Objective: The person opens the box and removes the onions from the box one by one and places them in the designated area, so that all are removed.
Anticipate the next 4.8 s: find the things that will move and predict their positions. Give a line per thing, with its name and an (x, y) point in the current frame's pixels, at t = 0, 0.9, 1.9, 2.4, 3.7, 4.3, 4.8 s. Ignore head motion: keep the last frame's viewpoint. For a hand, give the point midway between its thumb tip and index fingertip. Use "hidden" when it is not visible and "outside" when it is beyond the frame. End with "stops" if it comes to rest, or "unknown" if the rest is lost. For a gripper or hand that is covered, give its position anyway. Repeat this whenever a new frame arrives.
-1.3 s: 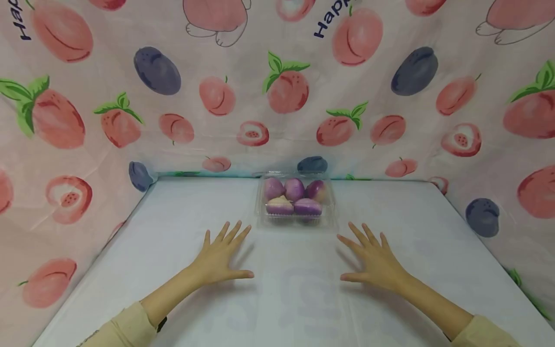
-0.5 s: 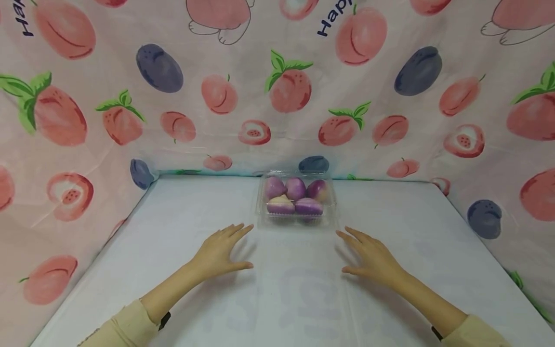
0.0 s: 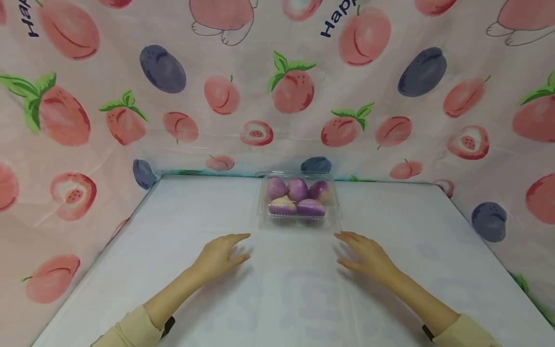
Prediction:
left hand: (252, 245) (248, 228) (257, 210) (260, 210) (263, 210) stops
right hand: (337, 246) (304, 231) (273, 210) (266, 203) (270, 209) stops

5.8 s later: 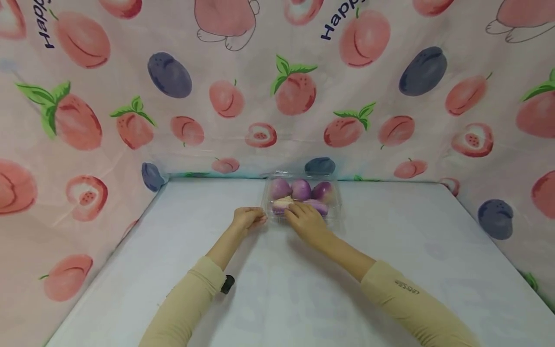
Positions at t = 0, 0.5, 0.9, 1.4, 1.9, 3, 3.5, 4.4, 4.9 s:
left hand: (265, 211) (263, 210) (261, 213) (291, 223) (308, 219) (308, 219) (309, 217) (311, 222) (302, 225)
right hand: (289, 213) (327, 214) (341, 215) (342, 215) (340, 217) (343, 216) (342, 205) (340, 193) (340, 187)

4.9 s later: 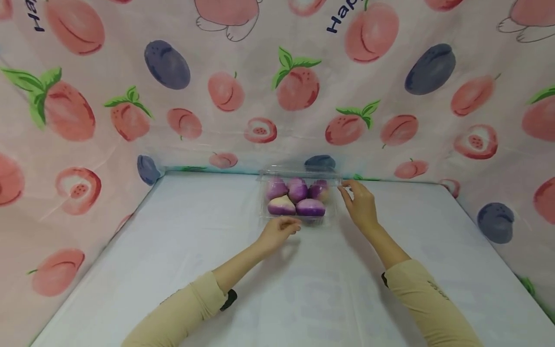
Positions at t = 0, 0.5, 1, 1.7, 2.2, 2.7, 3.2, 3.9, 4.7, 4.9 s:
clear plastic clamshell box: (298, 199) (298, 199) (298, 199) (299, 198) (299, 201) (300, 206) (300, 213) (303, 225) stops
purple onion: (310, 208) (310, 208) (310, 208) (310, 208) (311, 211) (312, 220) (312, 231) (315, 240) (319, 252) (319, 252)
purple and cream onion: (319, 191) (319, 191) (319, 191) (319, 191) (320, 193) (322, 202) (323, 210) (326, 217) (329, 226) (329, 226)
left hand: (301, 224) (276, 212) (276, 196) (277, 196) (277, 200) (277, 207) (275, 217) unknown
right hand: (341, 186) (342, 184) (343, 184) (343, 182) (344, 184) (348, 185) (350, 180) (352, 155) (344, 172) (342, 178)

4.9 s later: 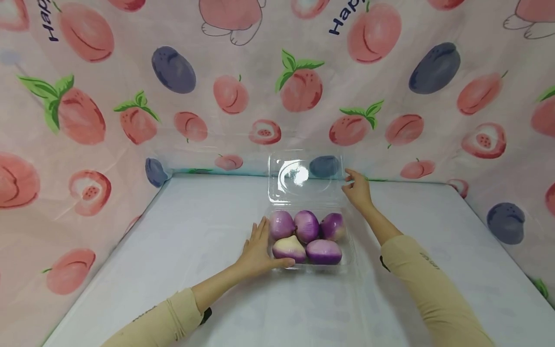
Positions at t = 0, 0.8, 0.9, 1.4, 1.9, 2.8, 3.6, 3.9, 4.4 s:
right hand: (347, 178) (341, 193) (341, 193) (343, 190) (330, 205) (322, 248) (321, 250) (325, 245) (327, 241)

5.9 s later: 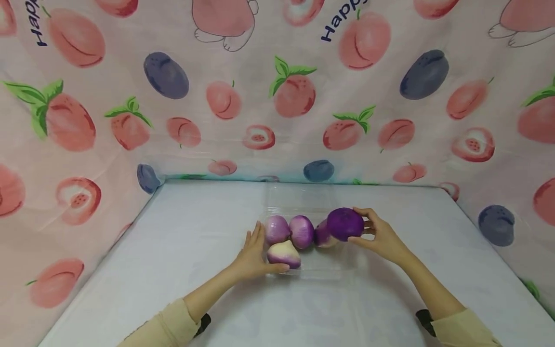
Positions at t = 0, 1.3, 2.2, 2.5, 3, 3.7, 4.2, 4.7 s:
purple onion: (345, 224) (358, 218) stops
right hand: (351, 225) (361, 216) (360, 215) (361, 213) (345, 210) (324, 234) (322, 238) (328, 233)

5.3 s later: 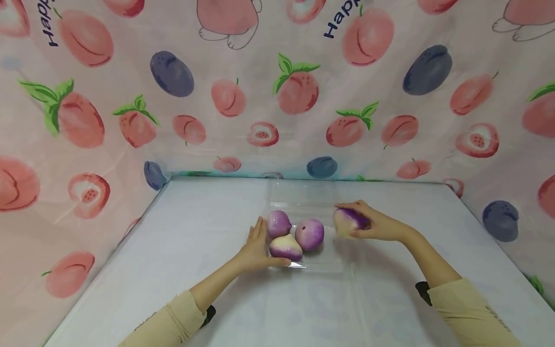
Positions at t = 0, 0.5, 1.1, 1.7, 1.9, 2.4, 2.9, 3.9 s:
purple and cream onion: (350, 222) (359, 220) (371, 219) (391, 219) (395, 220) (397, 219) (394, 217) (391, 216)
right hand: (344, 220) (356, 218) (366, 218) (387, 217) (392, 216) (397, 216) (394, 214) (391, 213)

